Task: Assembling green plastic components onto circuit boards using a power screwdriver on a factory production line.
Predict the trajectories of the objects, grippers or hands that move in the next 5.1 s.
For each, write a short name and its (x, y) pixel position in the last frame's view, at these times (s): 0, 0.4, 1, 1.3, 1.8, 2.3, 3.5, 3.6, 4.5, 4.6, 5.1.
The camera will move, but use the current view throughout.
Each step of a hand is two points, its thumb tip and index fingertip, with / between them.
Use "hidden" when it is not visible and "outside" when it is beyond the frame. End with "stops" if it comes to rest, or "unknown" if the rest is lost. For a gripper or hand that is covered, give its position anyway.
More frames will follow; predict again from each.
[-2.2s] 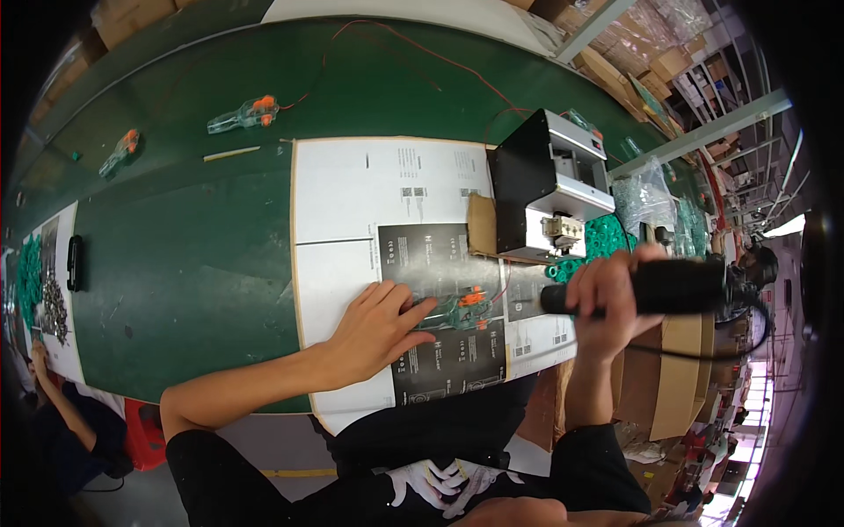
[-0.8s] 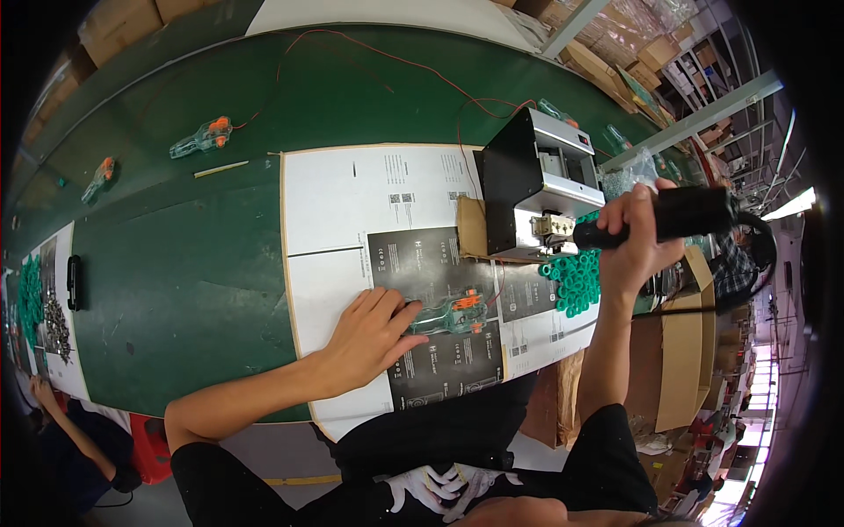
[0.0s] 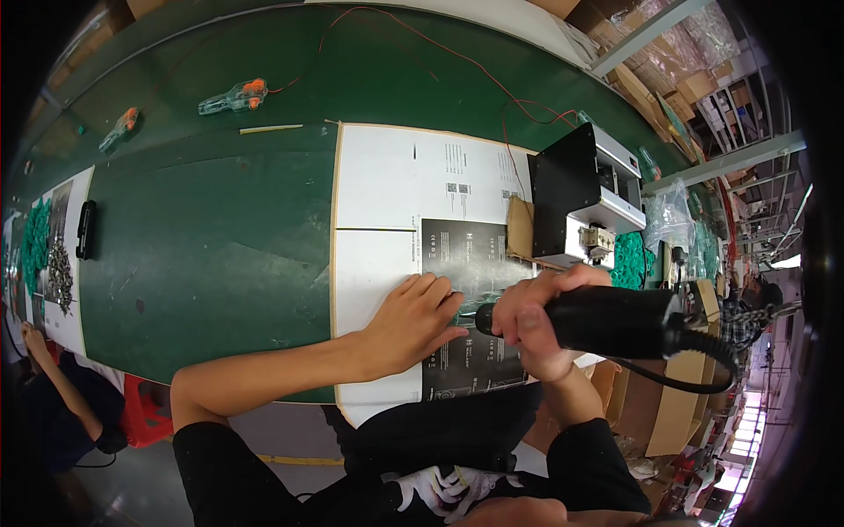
black power screwdriver: (587, 320) (559, 339) (699, 266) (685, 232) (701, 348) (691, 333) (643, 310) (635, 306) (610, 287) (655, 275) (674, 247)
clear green and orange plastic assembly: (472, 311) (460, 315) (503, 195) (447, 86) (368, 80) stops
clear green and orange plastic assembly: (584, 119) (584, 119) (584, 119) (584, 119) (584, 119) (581, 122) (502, 285) (502, 285) (498, 282) (501, 283) (506, 287)
left hand: (460, 334)/(457, 302) (454, 334)/(454, 304) (413, 215)/(412, 183) (378, 93)/(372, 74) (557, 126)/(572, 113) (552, 121)/(558, 108) (467, 306)/(473, 280) (469, 307)/(476, 281) (466, 310)/(469, 280) (464, 308)/(467, 278) (468, 309)/(477, 278)
right hand: (513, 316)/(561, 281) (474, 328)/(521, 301) (675, 235)/(695, 225) (659, 210)/(676, 203) (673, 341)/(696, 314) (662, 328)/(688, 304) (600, 296)/(637, 276) (592, 291)/(629, 271) (576, 271)/(601, 261) (628, 250)/(645, 240) (657, 226)/(672, 217)

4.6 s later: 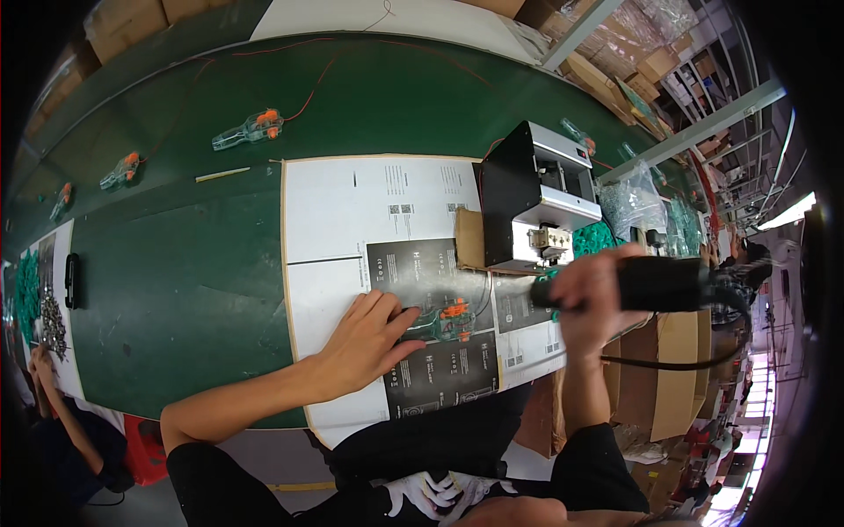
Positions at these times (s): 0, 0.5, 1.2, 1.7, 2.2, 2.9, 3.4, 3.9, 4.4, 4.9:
black power screwdriver: (626, 286) (648, 246) (548, 333) (557, 317) (649, 233) (516, 338) (494, 362) (664, 248) (669, 302) (676, 326)
clear green and orange plastic assembly: (440, 320) (446, 324) (442, 323) (439, 323) (439, 324) (409, 332) (411, 337) (448, 327) (334, 139) (268, 120)
right hand: (589, 262)/(610, 246) (623, 226)/(641, 211) (477, 320)/(520, 295) (496, 306)/(532, 284) (626, 209)/(644, 192) (441, 337)/(486, 301) (413, 342)/(446, 320) (643, 218)/(662, 206) (639, 272)/(663, 251) (640, 318)/(666, 290)

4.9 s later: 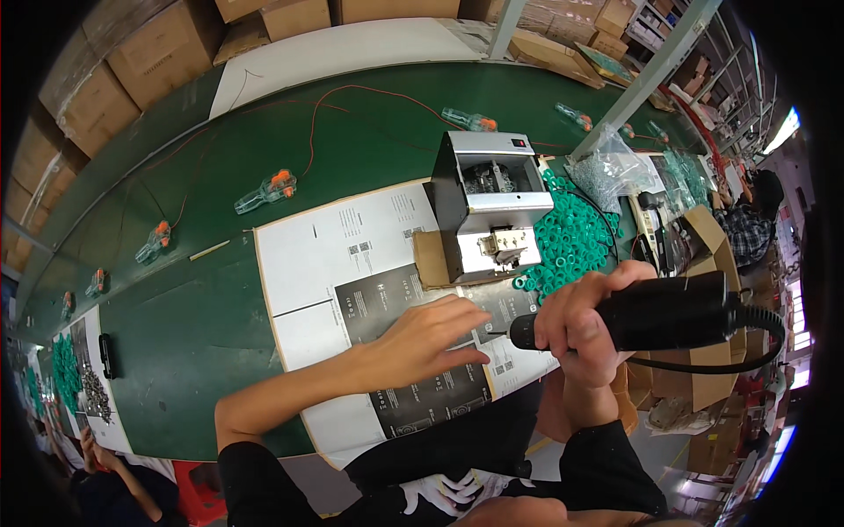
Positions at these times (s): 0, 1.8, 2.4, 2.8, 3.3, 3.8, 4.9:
black power screwdriver: (630, 316) (603, 331) (514, 318) (497, 335) (617, 227) (545, 302) (519, 286)
clear green and orange plastic assembly: (470, 121) (415, 330) (421, 340) (414, 340) (420, 328) (412, 331) (405, 332)
left hand: (483, 354)/(486, 320) (389, 330)/(385, 305) (414, 363)/(411, 337) (403, 366)/(398, 338) (406, 364)/(398, 334) (404, 359)/(399, 331) (400, 358)/(390, 333)
right hand: (573, 318)/(614, 274) (539, 336)/(584, 291) (455, 321)/(490, 284) (438, 334)/(466, 313) (583, 197)/(606, 173) (503, 285)/(536, 247) (476, 279)/(497, 250)

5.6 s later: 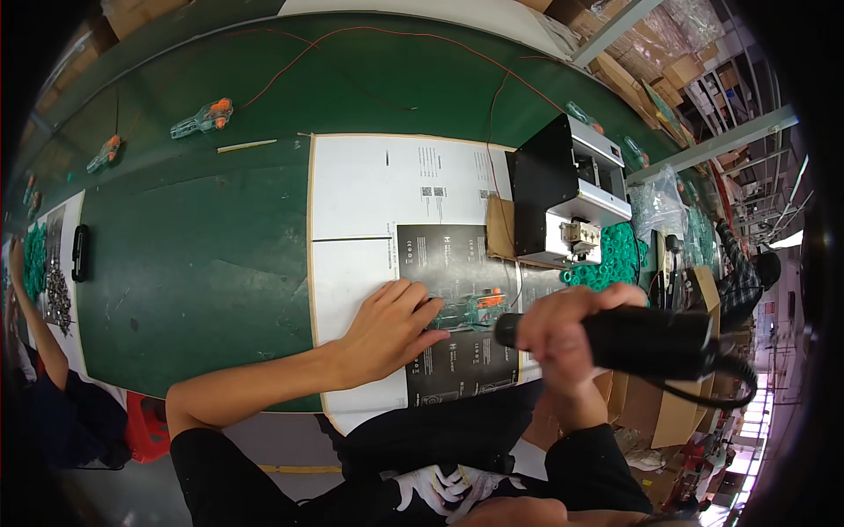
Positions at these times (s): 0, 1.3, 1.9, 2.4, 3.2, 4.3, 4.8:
black power screwdriver: (613, 339) (691, 257) (683, 342) (679, 358) (670, 362) (639, 314) (618, 309)
clear green and orange plastic assembly: (471, 311) (471, 315) (410, 176) (333, 100) stops
clear green and orange plastic assembly: (584, 117) (584, 117) (584, 117) (584, 117) (493, 121) hidden (494, 300)
left hand: (443, 337)/(440, 307) (441, 335)/(436, 305) (380, 192)/(375, 165) (471, 96)/(471, 82) (403, 134)/(404, 113) unknown
right hand: (561, 323)/(612, 286) (667, 223)/(684, 209) (661, 323)/(687, 302) (645, 353)/(671, 330) (625, 360)/(658, 335) (603, 297)/(629, 272) (564, 291)/(598, 278)

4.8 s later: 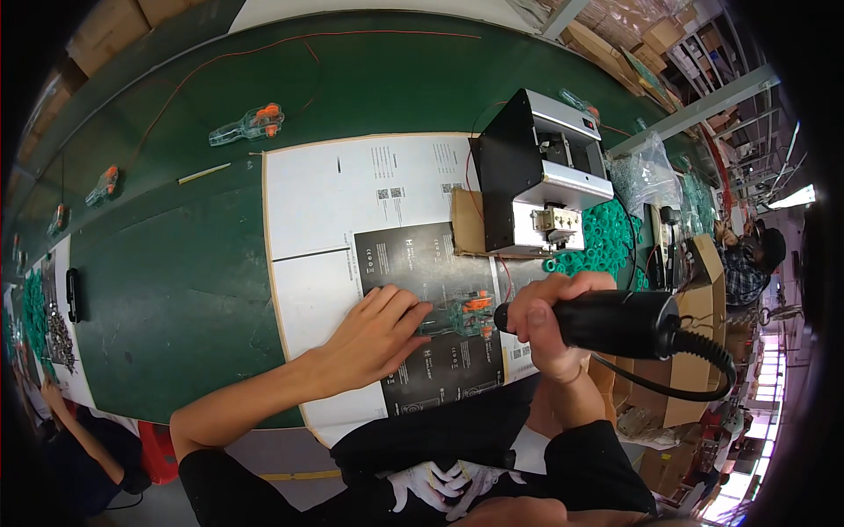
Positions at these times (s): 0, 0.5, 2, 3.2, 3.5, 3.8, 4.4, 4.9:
black power screwdriver: (593, 321) (612, 304) (562, 338) (559, 335) (514, 353) (496, 352) (683, 220) (689, 327)
clear green and orange plastic assembly: (459, 315) (460, 314) (447, 315) (430, 323) (420, 322) (384, 259) (323, 146) (284, 120)
left hand: (423, 342)/(430, 309) (421, 339)/(424, 307) (424, 343)/(422, 311) (424, 343)/(420, 312) (423, 341)/(413, 318) (418, 342)/(412, 320) (291, 168)/(286, 144) (475, 81)/(475, 71)
right hand: (526, 306)/(567, 286) (551, 295)/(593, 270) (479, 326)/(529, 301) (468, 328)/(523, 281) (424, 335)/(467, 303) (411, 340)/(439, 317) (645, 185)/(671, 173) (650, 321)/(687, 294)

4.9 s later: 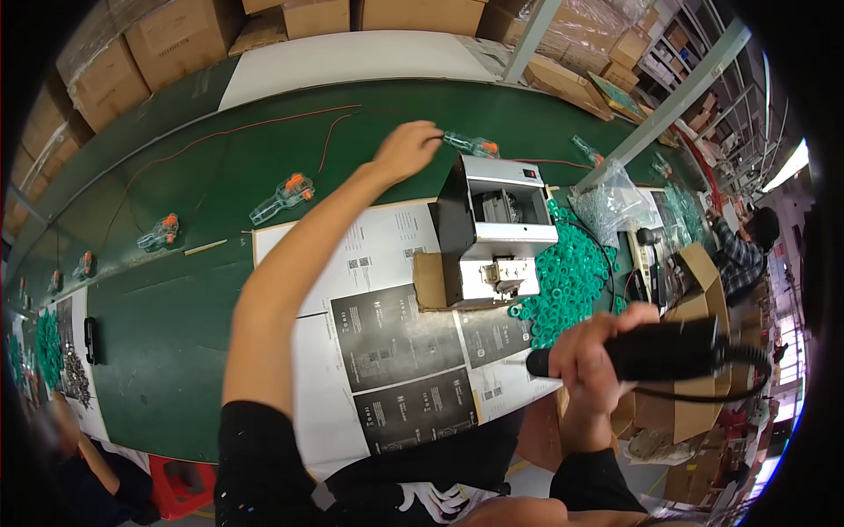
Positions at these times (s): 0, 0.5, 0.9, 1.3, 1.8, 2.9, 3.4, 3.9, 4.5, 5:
black power screwdriver: (633, 353) (628, 374) (600, 382) (543, 363) (504, 390) (575, 329) (479, 380) (461, 415) (595, 249) (599, 241)
clear green and orange plastic assembly: (471, 145) (451, 157) (396, 336) (418, 370) (418, 371) (417, 374) stops
left hand: (438, 143)/(438, 132) (439, 167)/(443, 149) (374, 356)/(372, 326) (396, 397)/(396, 368) stops
right hand: (586, 354)/(628, 321) (579, 385)/(626, 343) (543, 388)/(591, 345) (480, 362)/(526, 328) (446, 381)/(485, 362) (545, 310)/(582, 282) (423, 376)/(459, 349) (397, 395)/(421, 383) (558, 226)/(580, 203) (565, 216)/(583, 199)

